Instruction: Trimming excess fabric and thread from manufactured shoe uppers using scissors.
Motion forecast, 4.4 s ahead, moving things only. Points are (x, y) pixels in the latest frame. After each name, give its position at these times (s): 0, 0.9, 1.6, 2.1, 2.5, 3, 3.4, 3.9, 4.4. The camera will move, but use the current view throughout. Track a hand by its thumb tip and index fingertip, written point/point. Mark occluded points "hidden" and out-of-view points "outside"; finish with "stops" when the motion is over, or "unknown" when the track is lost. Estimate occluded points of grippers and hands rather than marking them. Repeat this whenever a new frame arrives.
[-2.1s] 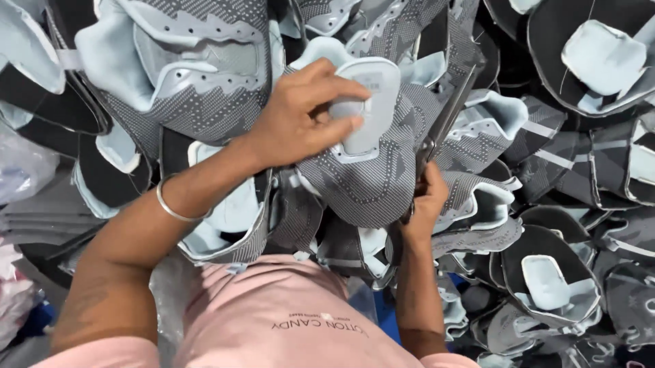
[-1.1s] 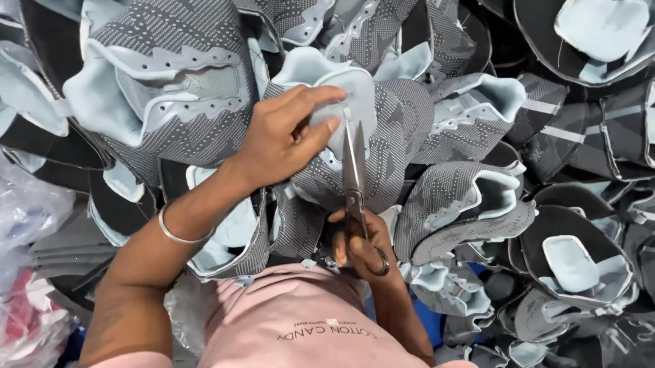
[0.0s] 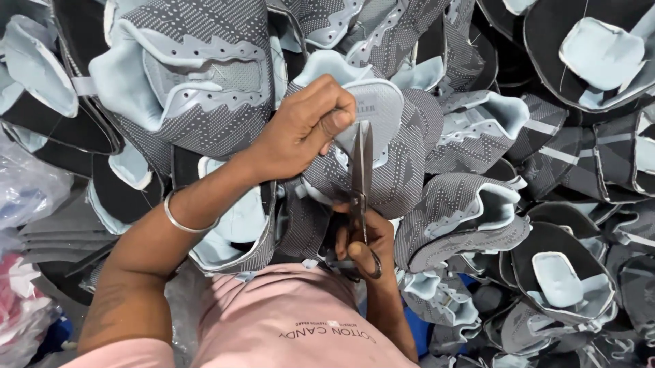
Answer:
metal scissors: (360, 197) (387, 161) (379, 207) (378, 207) (384, 205) (402, 204) (416, 199) (423, 175) (556, 184)
gray knit shoe upper with light blue lining: (363, 138) (356, 136) (431, 112) (402, 110) (403, 112) (400, 131) (440, 101) (427, 96) (436, 119)
left hand: (350, 116)/(346, 123) (324, 81)/(332, 56) (362, 137)/(370, 95) (358, 139)/(368, 99) (357, 140)/(369, 101) (353, 148)/(374, 109) (362, 154)/(374, 137) (371, 154)/(375, 143) (348, 134)/(357, 93)
right hand: (351, 249)/(337, 208) (359, 190)/(380, 162) (381, 262)/(365, 226) (391, 265)/(352, 221) (412, 257)/(356, 225) (421, 256)/(378, 229) (392, 218)/(434, 192) (408, 199)/(451, 180) (457, 179)/(504, 163)

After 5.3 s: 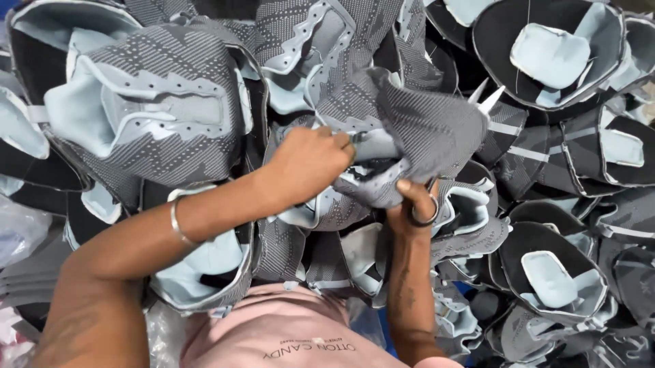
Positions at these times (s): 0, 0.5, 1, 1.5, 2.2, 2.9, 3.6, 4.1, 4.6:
metal scissors: (476, 110) (466, 161) (454, 120) (448, 116) (424, 110) (418, 103) (397, 171) (364, 157) (381, 180)
gray knit shoe upper with light blue lining: (394, 153) (396, 119) (348, 124) (352, 164) (328, 187) stops
gray knit shoe upper with light blue lining: (322, 49) (322, 49) (322, 49) (322, 49) (331, 14) (247, 154) (135, 254) (192, 156) (116, 191)
left hand: (336, 157)/(344, 147) (348, 191)/(363, 122) (293, 158)/(316, 154) (322, 177)/(336, 131) (328, 64)/(323, 28) (152, 77)/(170, 82) (104, 142)/(129, 107) (262, 219)/(249, 172) (74, 200)/(145, 178)
right hand: (403, 184)/(415, 132) (369, 209)/(400, 145) (407, 160)/(405, 115) (388, 140)/(403, 126) (402, 109)/(395, 109) (386, 121)/(383, 110) (369, 210)/(373, 177) (343, 177)/(357, 163) (362, 207)/(366, 187)

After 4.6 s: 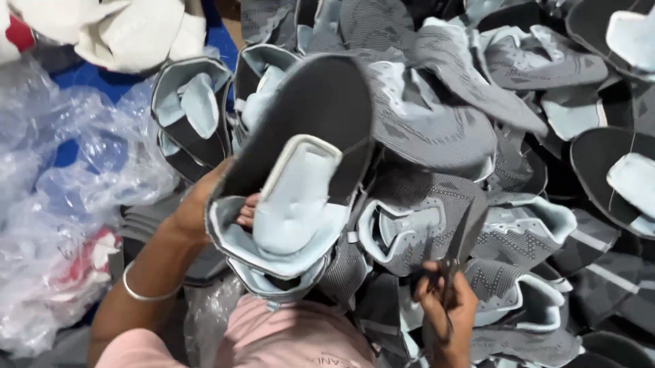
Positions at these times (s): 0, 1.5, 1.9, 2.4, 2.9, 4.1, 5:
metal scissors: (451, 261) (461, 243) (454, 236) (455, 307) (394, 288) (395, 266) (495, 281)
gray knit shoe upper with light blue lining: (297, 169) (393, 213) (395, 209) (402, 205) (403, 208) (395, 220) (405, 216)
left hand: (265, 167)/(296, 174) (405, 182)/(407, 173) (394, 233)/(418, 223) (416, 215)/(405, 207) (415, 214)/(399, 209) (409, 210)/(411, 206) (365, 165)/(372, 170)
right hand: (425, 278)/(434, 262) (426, 262)/(430, 239) (421, 245)/(424, 248) (434, 340)/(439, 298) (418, 323)/(370, 296) (399, 285)/(374, 270) (462, 287)/(478, 255)

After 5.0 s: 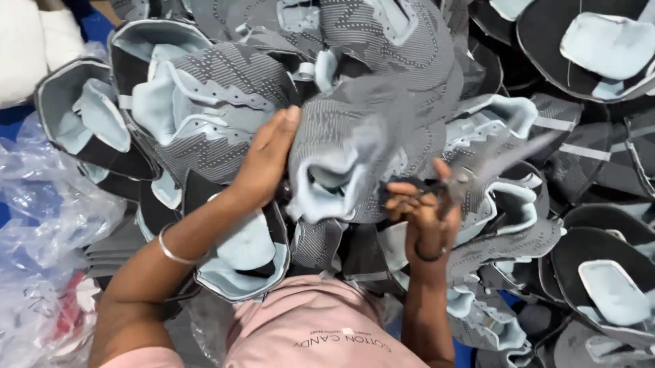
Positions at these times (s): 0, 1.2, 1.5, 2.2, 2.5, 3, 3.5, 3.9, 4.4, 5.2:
metal scissors: (463, 186) (376, 199) (381, 195) (371, 195) (413, 208) (401, 211) (377, 205) (404, 202) (487, 137) (447, 185)
gray knit shoe upper with light blue lining: (348, 153) (346, 150) (341, 151) (339, 151) (353, 145) (337, 153) (337, 152) (335, 144) (388, 198) (346, 165)
left hand: (283, 113)/(300, 112) (356, 114)/(352, 108) (353, 130)/(377, 116) (350, 126)/(346, 123) (332, 58)/(351, 12) (369, 143)/(365, 133) (374, 135)/(359, 128) (296, 138)/(265, 97) (311, 141)/(321, 137) (314, 161)/(319, 147)
right hand: (428, 206)/(442, 162) (407, 219)/(353, 213) (410, 216)/(361, 210) (404, 215)/(357, 211) (429, 235)/(387, 224) (431, 244)/(379, 225) (414, 225)/(364, 233) (409, 237)/(386, 221) (406, 214)/(411, 183) (400, 214)/(411, 194)

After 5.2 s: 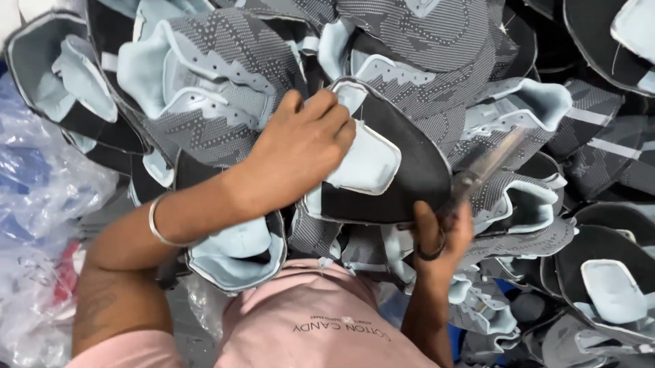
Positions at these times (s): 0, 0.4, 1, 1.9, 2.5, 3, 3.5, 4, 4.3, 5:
metal scissors: (466, 184) (371, 239) (360, 225) (372, 225) (373, 232) (361, 225) (353, 223) (500, 199) (508, 212) (484, 140)
gray knit shoe upper with light blue lining: (368, 155) (371, 152) (372, 155) (373, 152) (378, 152) (373, 150) (371, 146) (364, 154) (438, 149) (397, 129)
left hand: (331, 146)/(337, 131) (330, 147)/(333, 133) (351, 155)/(337, 145) (369, 150)/(354, 144) (345, 172)/(353, 157) (348, 148)/(345, 140) (282, 94)/(293, 83) (315, 197)/(340, 169) (335, 138)/(332, 143) (347, 96)/(346, 82)
right hand: (412, 210)/(424, 189) (405, 288)/(360, 261) (378, 262)/(341, 245) (406, 255)/(352, 249) (401, 259)/(352, 254) (384, 250)/(348, 250) (377, 252)/(337, 243) (484, 252)/(457, 209) (486, 199)/(480, 171) (422, 173)/(428, 156)

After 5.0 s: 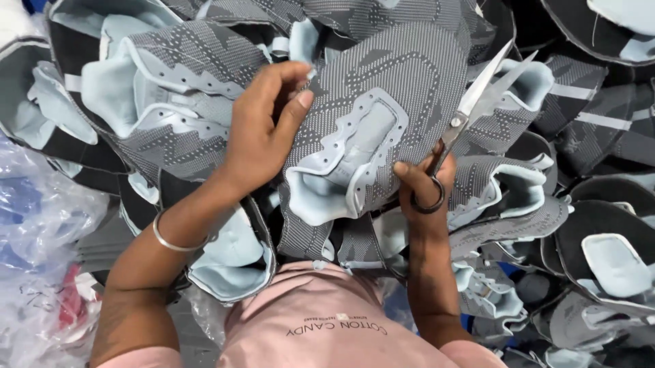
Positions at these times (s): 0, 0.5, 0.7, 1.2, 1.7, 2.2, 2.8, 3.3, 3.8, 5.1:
metal scissors: (457, 123) (433, 120) (434, 125) (435, 120) (396, 127) (384, 138) (513, 14) outside outside (372, 66)
gray knit shoe upper with light blue lining: (368, 123) (354, 130) (369, 125) (359, 125) (383, 46) (412, 33) outside (350, 27) (351, 25) outside
left hand: (308, 97)/(307, 83) (353, 98)/(345, 88) (352, 134)/(349, 120) (333, 163)/(342, 140) (361, 63)/(375, 42) (405, 103)/(427, 86) outside (336, 17)/outside (322, 58)/(307, 36) outside
right hand: (400, 164)/(405, 146) (390, 158)/(388, 122) (396, 158)/(401, 130) (394, 166)/(391, 119) (373, 113)/(386, 115) (371, 109)/(366, 94) (438, 56)/(453, 20) (448, 28)/outside outside (361, 101)/(387, 76)

